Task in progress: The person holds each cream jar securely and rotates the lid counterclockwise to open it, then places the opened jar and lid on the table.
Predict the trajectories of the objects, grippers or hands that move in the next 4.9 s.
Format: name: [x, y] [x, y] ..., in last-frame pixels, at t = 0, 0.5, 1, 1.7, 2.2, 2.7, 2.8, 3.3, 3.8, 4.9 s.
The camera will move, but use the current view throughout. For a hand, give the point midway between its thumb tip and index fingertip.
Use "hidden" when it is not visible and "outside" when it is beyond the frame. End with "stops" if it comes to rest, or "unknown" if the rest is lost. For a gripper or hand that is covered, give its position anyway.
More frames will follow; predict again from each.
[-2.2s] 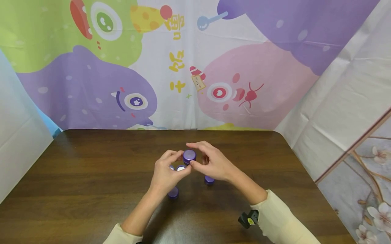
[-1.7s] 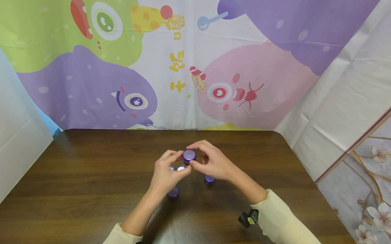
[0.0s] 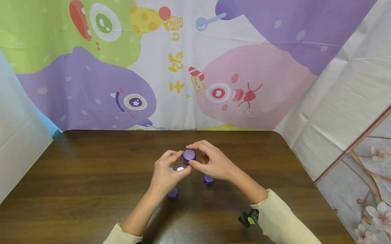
purple jar lid: [189, 155] [190, 156] [189, 156] [190, 156] [190, 155] [190, 155] [190, 155] [189, 155] [190, 156] [200, 156]
right hand: [187, 154] [187, 155] [188, 155] [188, 155] [189, 155] [189, 154] [189, 155] [189, 155] [188, 154] [196, 157]

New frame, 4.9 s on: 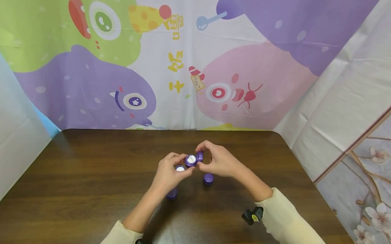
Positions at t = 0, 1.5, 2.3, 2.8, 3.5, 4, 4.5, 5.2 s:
purple cream jar base: [191, 161] [198, 165] [198, 166] [199, 165] [199, 165] [199, 165] hidden hidden
purple jar lid: [200, 157] [208, 164] [209, 165] [208, 165] [208, 165] [208, 165] [208, 165] hidden
purple cream jar with lid: [208, 179] [208, 179] [208, 179] [208, 179] [209, 178] [208, 172] [201, 169] [197, 175]
left hand: [190, 161] [196, 164] [197, 166] [200, 172] [203, 179] [207, 174] [198, 170] [195, 175]
right hand: [196, 157] [206, 163] [207, 163] [211, 169] [207, 176] [206, 170] [198, 167] [193, 174]

